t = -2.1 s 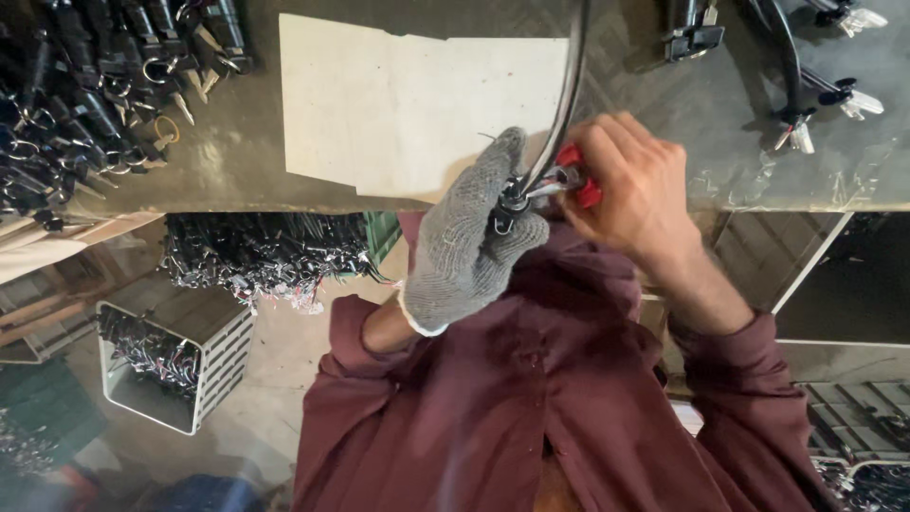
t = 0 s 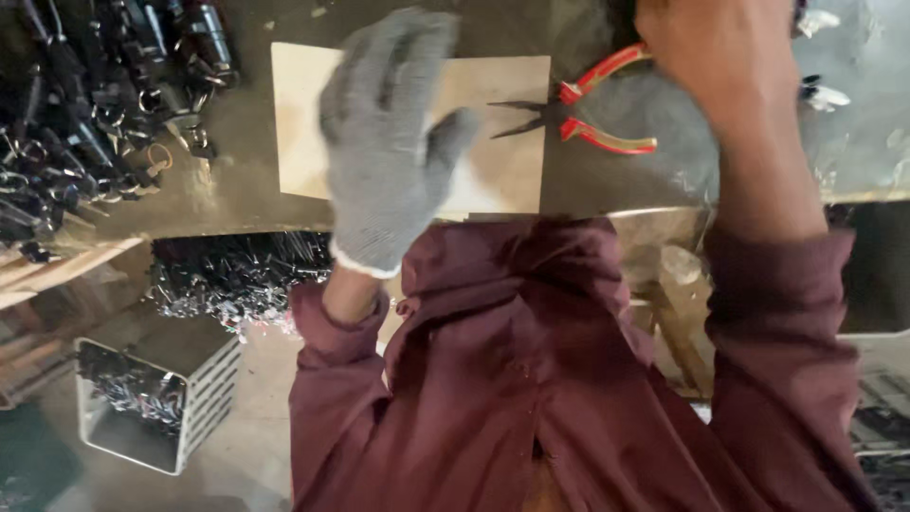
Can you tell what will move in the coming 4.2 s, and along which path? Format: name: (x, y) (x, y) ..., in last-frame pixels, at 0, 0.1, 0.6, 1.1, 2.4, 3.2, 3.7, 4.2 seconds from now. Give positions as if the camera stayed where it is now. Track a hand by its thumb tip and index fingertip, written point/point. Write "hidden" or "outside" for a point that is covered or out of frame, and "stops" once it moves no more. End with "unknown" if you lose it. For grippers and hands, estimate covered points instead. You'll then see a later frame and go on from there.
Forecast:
black ignition switch with cable: hidden hidden (556, 105) (460, 207) (488, 197) (458, 204) (440, 166) (427, 158)
left hand: (470, 131)/(428, 54) (522, 154)/(504, 91) (511, 225)/(494, 188) (425, 213)/(450, 169) (496, 210)/(494, 172) (538, 221)/(511, 190) (540, 197)/(516, 158) (513, 209)/(506, 171)
right hand: (652, 16)/(658, 15) (628, 82)/(642, 69) (493, 222)/(466, 206) (484, 234)/(497, 226) (558, 206)/(562, 160) (532, 212)/(541, 170) (529, 194)/(544, 157) (537, 199)/(529, 160)

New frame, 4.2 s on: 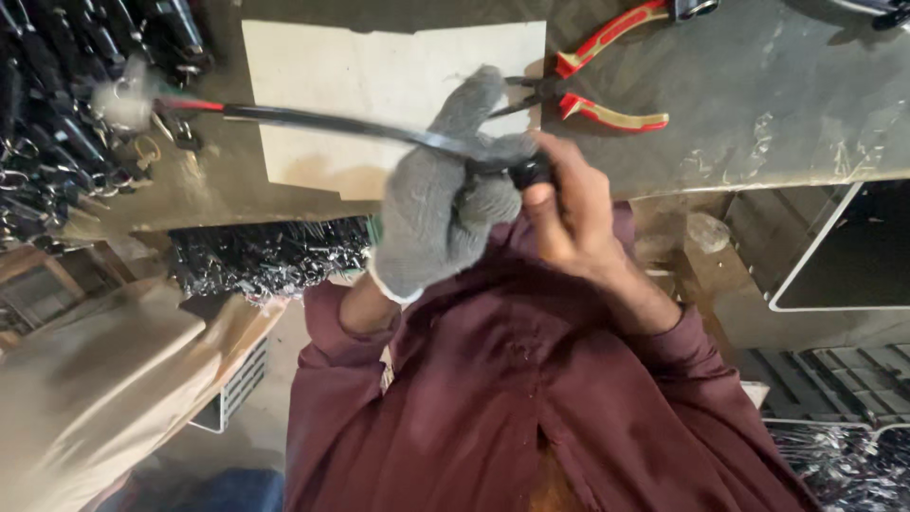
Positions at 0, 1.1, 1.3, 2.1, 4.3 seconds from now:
red and yellow needle-nose pliers: (573, 85) (573, 85) (573, 85) (567, 192) (607, 87)
black ignition switch with cable: (419, 139) (513, 89) (456, 89) (569, 155) hidden
left hand: (511, 193)/(504, 151) (529, 170)/(524, 133) (487, 138)/(487, 95) (482, 209)/(502, 162) (501, 145)/(478, 68)
right hand: (539, 180)/(531, 137) (564, 145)/(556, 119) (505, 214)/(551, 97) (517, 174)/(567, 157) unknown

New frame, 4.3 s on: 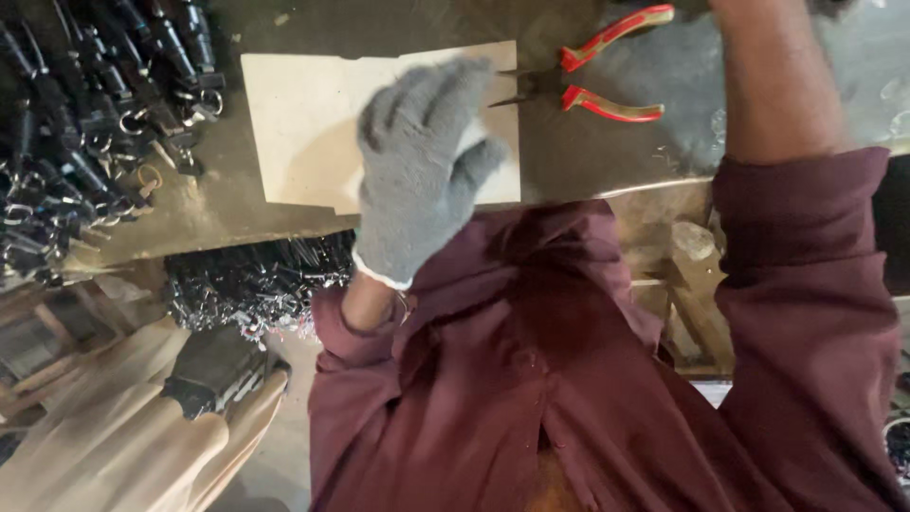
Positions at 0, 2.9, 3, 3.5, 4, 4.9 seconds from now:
black ignition switch with cable: hidden hidden hidden (518, 152) (448, 226) (608, 265)
left hand: (484, 157)/(458, 86) (478, 138)/(461, 90) (481, 114)/(452, 56) (551, 201)/(556, 150) (464, 198)/(485, 189) (605, 275)/(574, 225)

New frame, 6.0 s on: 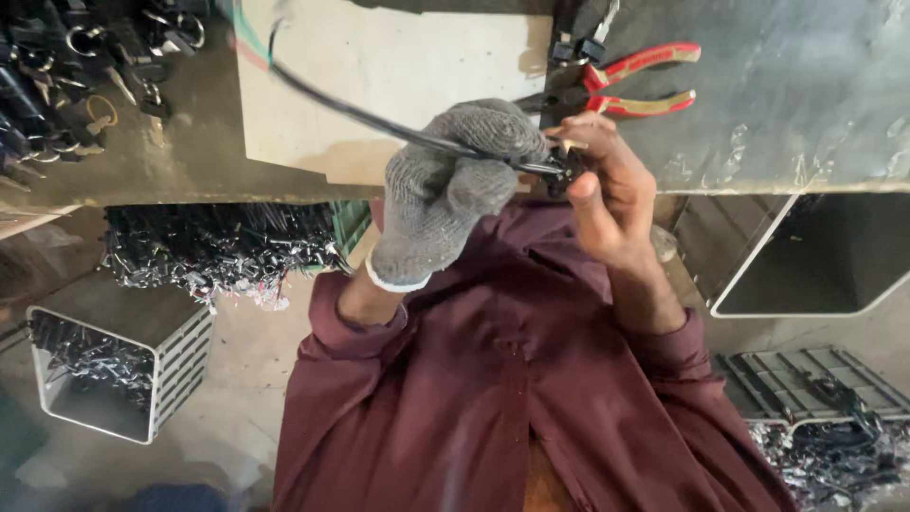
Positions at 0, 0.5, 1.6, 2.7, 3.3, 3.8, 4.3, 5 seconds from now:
red and yellow needle-nose pliers: (600, 91) (600, 91) (600, 91) (554, 177) (557, 188) (560, 197) (563, 200) (557, 188)
black ignition switch with cable: (448, 146) (453, 129) (471, 105) (566, 150) (567, 162) (560, 158) (566, 157) (562, 181)
left hand: (502, 176)/(496, 139) (542, 200)/(530, 153) (509, 175)/(509, 154) (460, 186)/(501, 170) (528, 230)/(499, 154) (530, 230)/(492, 152) (524, 225)/(494, 154) (525, 248)/(526, 163)
right hand: (577, 184)/(565, 136) (547, 198)/(566, 151) (529, 171)/(523, 130) (515, 164)/(559, 154) (519, 171)/(550, 163) (536, 187)/(556, 160) (525, 183)/(560, 170) (506, 179)/(542, 167)

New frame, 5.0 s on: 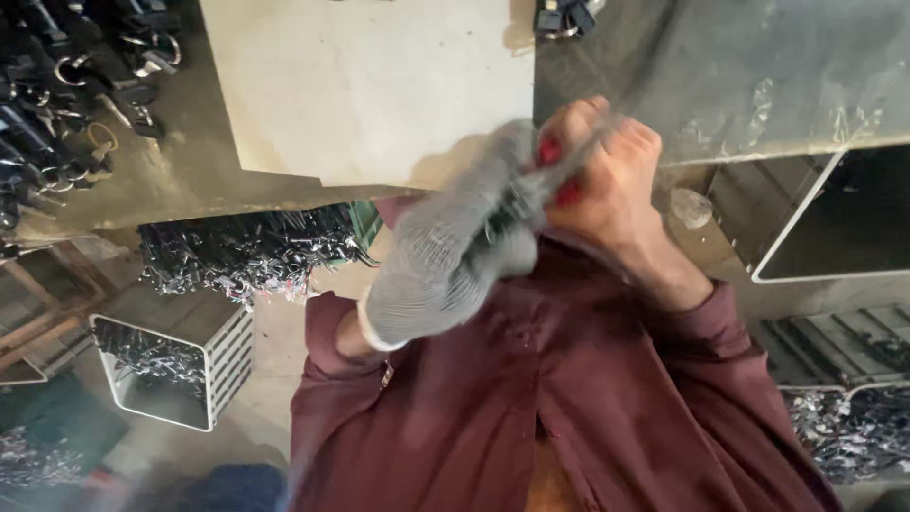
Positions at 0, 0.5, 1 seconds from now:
red and yellow needle-nose pliers: (559, 171) (590, 87) (572, 55)
black ignition switch with cable: (562, 164) (360, 157) hidden
left hand: (529, 238)/(520, 149) (412, 167)/(355, 92) (442, 16)/outside
right hand: (506, 164)/(543, 148) (538, 113)/(617, 48) outside

